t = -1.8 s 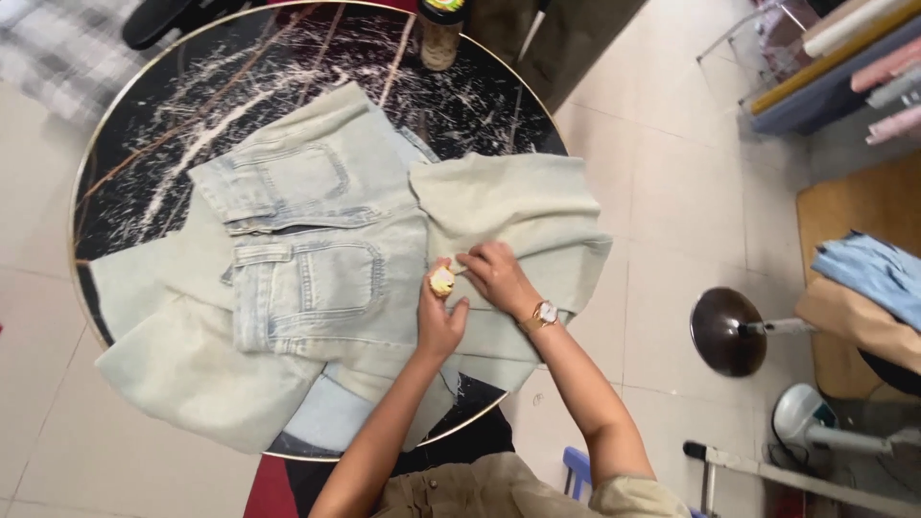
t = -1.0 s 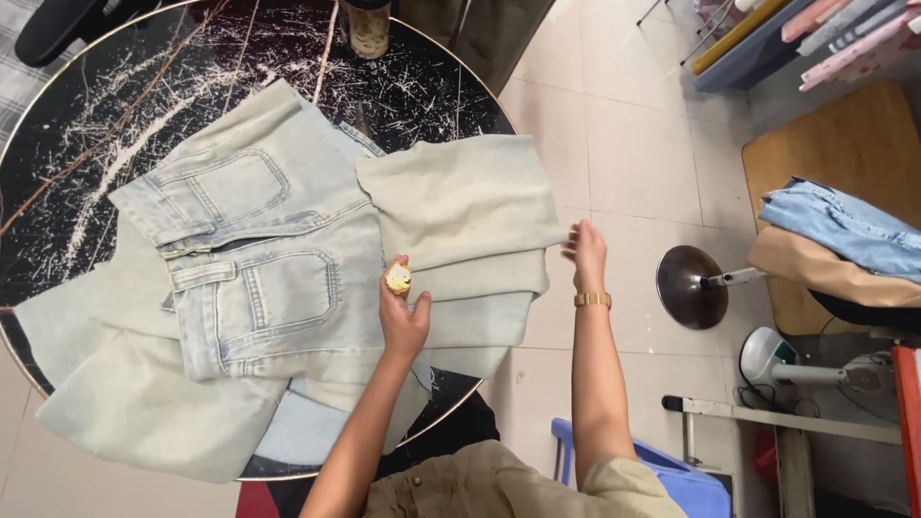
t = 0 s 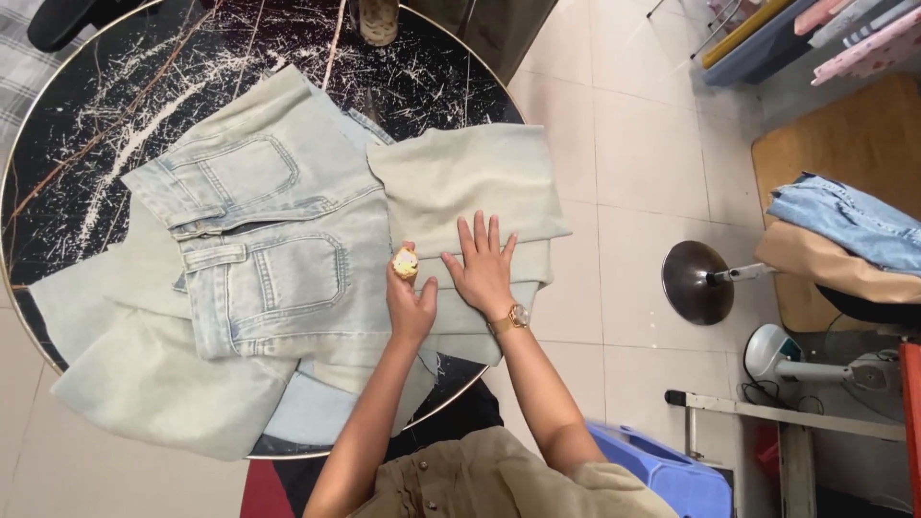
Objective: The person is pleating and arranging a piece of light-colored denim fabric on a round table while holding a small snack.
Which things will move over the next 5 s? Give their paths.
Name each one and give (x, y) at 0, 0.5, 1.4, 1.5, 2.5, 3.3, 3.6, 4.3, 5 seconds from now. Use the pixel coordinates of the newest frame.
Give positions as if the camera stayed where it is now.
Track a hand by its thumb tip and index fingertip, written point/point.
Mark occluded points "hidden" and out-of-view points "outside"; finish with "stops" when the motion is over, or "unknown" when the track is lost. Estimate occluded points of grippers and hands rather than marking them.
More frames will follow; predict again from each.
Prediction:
small ice cream cone snack: (406, 263) (407, 264) (409, 263) (410, 262) (410, 263) (397, 236) (399, 233) stops
left hand: (435, 278)/(410, 250) (435, 280)/(410, 252) (434, 279)/(409, 245) (432, 278)/(409, 246) (434, 281)/(411, 248) (430, 247)/(405, 218) stops
right hand: (442, 255)/(460, 220) (445, 205)/(450, 179) (411, 157)/(411, 131) (409, 200)/(402, 162) (405, 207)/(404, 202) (415, 221)/(412, 222) (472, 208)/(465, 198) (546, 210)/(541, 201) (391, 190)/(381, 160)

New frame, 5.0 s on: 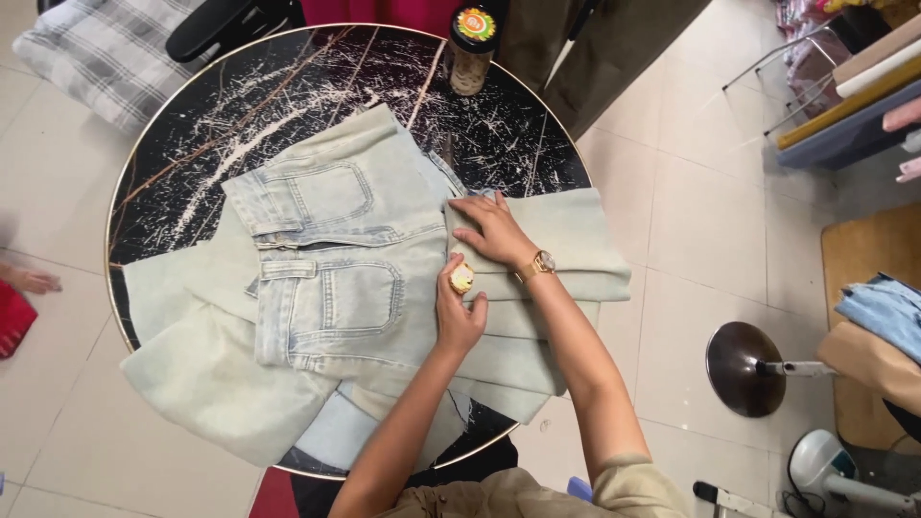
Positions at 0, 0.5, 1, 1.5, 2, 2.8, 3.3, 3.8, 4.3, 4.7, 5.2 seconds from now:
small ice cream cone snack: (460, 278) (462, 277) (461, 277) (462, 277) (462, 277) (462, 278) (463, 279) (461, 277) (463, 277) (457, 277) (457, 257)
left hand: (480, 296)/(460, 259) (480, 296)/(458, 259) (480, 295)/(459, 259) (480, 294)/(457, 257) (480, 295)/(459, 260) (479, 296)/(460, 260) (480, 296)/(460, 260) (478, 296)/(451, 257) (480, 297)/(446, 253) (478, 291)/(450, 251) (476, 277)/(449, 235)
right hand: (453, 233)/(450, 203) (461, 217)/(460, 213) (447, 235)/(442, 215) (450, 234)/(452, 232) (453, 238)/(453, 237) (494, 205)/(491, 204) (461, 222)/(466, 205) (464, 222)/(464, 230) (452, 228)/(453, 232) (453, 227)/(454, 232) (503, 212)/(516, 219)

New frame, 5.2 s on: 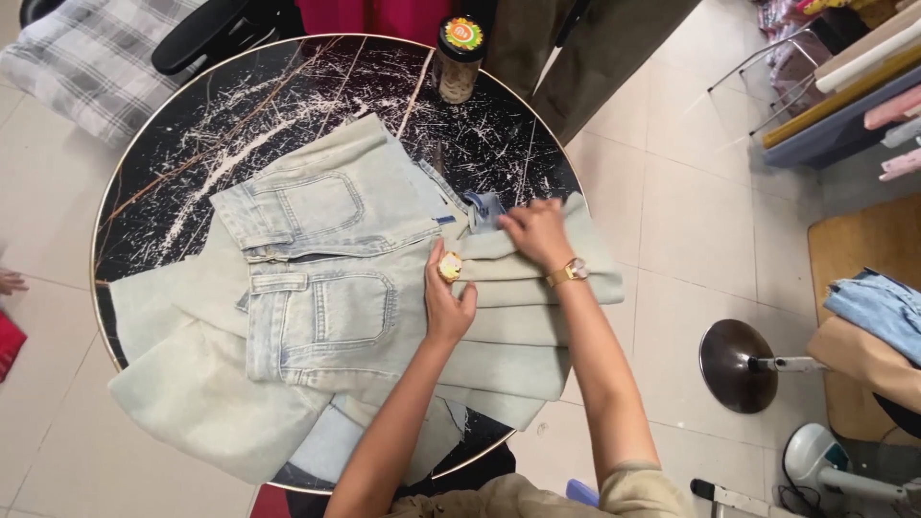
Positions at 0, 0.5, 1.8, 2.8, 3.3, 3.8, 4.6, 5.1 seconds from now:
light denim fabric panel: (518, 309) (514, 308) (513, 314) (514, 315) (516, 314) (515, 314) (513, 322) (515, 329)
small ice cream cone snack: (450, 266) (450, 265) (453, 263) (456, 265) (456, 265) (456, 264) (414, 274) (341, 348)
left hand: (470, 286)/(441, 244) (470, 283)/(444, 245) (470, 283)/(450, 255) (472, 283)/(452, 255) (472, 283)/(452, 255) (472, 284)/(453, 256) (449, 292)/(424, 254) (388, 353)/(357, 314)
right hand: (495, 220)/(508, 226) (596, 210)/(587, 197) (597, 255)/(592, 239) (603, 235)/(606, 211) (604, 231)/(602, 221) (603, 243)/(610, 224) (488, 275)/(495, 238) (438, 283)/(443, 247)

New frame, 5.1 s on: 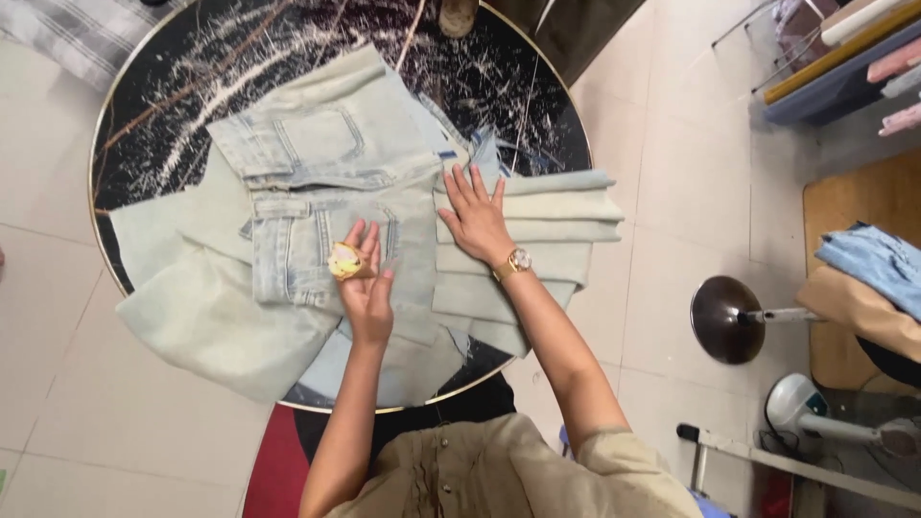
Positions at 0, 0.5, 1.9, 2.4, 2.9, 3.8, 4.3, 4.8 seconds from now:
small ice cream cone snack: (347, 262) (356, 277) hidden hidden outside hidden hidden outside
left hand: (392, 268)/(361, 230) (389, 296)/(366, 258) unknown
right hand: (439, 211)/(443, 175) (440, 201)/(443, 165) (493, 275)/(501, 236) (493, 276)/(504, 236) stops

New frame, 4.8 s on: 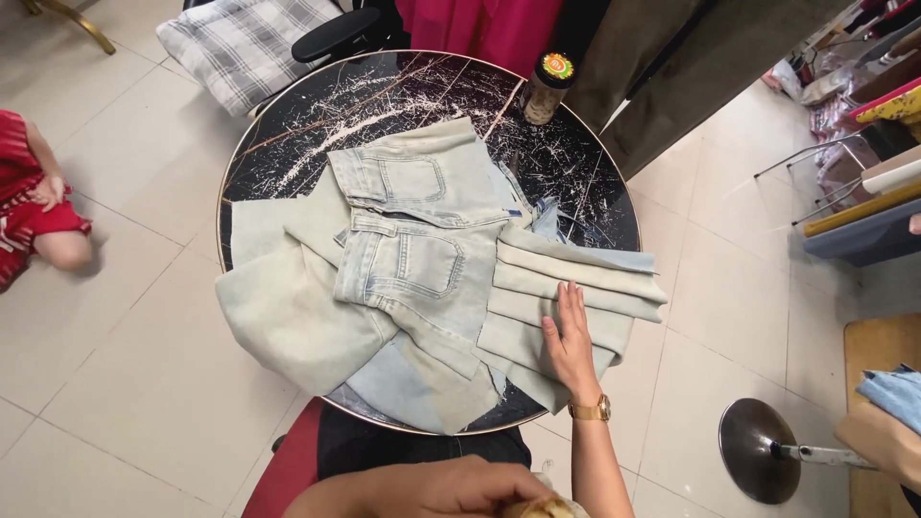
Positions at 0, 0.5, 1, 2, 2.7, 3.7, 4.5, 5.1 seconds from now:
small ice cream cone snack: (547, 508) (476, 342) (413, 305) (410, 305) (444, 315) (458, 328) (456, 337) (477, 323)
left hand: outside/(552, 514) (462, 367)/(486, 338) (419, 331)/(429, 297) (422, 333)/(422, 307) (472, 335)/(467, 331) (479, 350)/(480, 334) (475, 353)/(475, 349) (494, 343)/(494, 323)
right hand: (546, 318)/(562, 284) (541, 321)/(559, 289) (547, 320)/(567, 290) (486, 357)/(489, 355) (506, 358)/(511, 347) (505, 320)/(508, 320) (505, 316)/(508, 318) (520, 319)/(519, 309)

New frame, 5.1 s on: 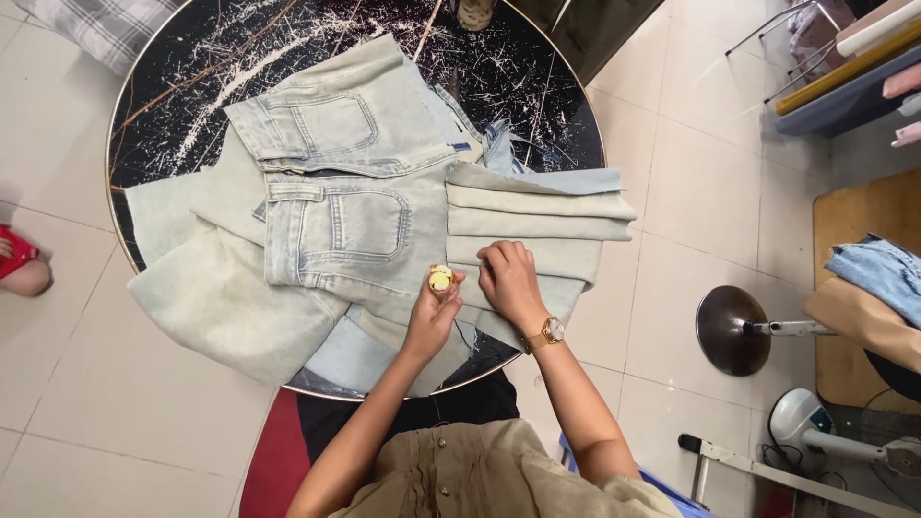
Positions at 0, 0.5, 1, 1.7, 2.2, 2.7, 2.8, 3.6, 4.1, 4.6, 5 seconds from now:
small ice cream cone snack: (439, 281) (433, 276) (433, 280) (439, 273) (435, 272) (432, 277) (433, 278) (433, 275) (441, 262) (432, 262) (437, 247)
left hand: (460, 299)/(457, 276) (456, 297)/(451, 269) (458, 295)/(451, 267) (459, 294)/(448, 266) (457, 293)/(449, 266) (455, 294)/(448, 267) (455, 295)/(449, 268) (457, 290)/(452, 262) (462, 279)/(453, 249) (459, 275)/(452, 246) (460, 264)/(453, 234)
right hand: (484, 268)/(481, 257) (486, 271)/(484, 269) (497, 281)/(490, 267) (581, 295)/(594, 273) (609, 307)/(608, 299) (505, 283)/(510, 264) (502, 268)/(508, 248) (471, 252)/(482, 228) (475, 233)/(473, 228) (467, 248)/(466, 246) (541, 259)/(531, 236)

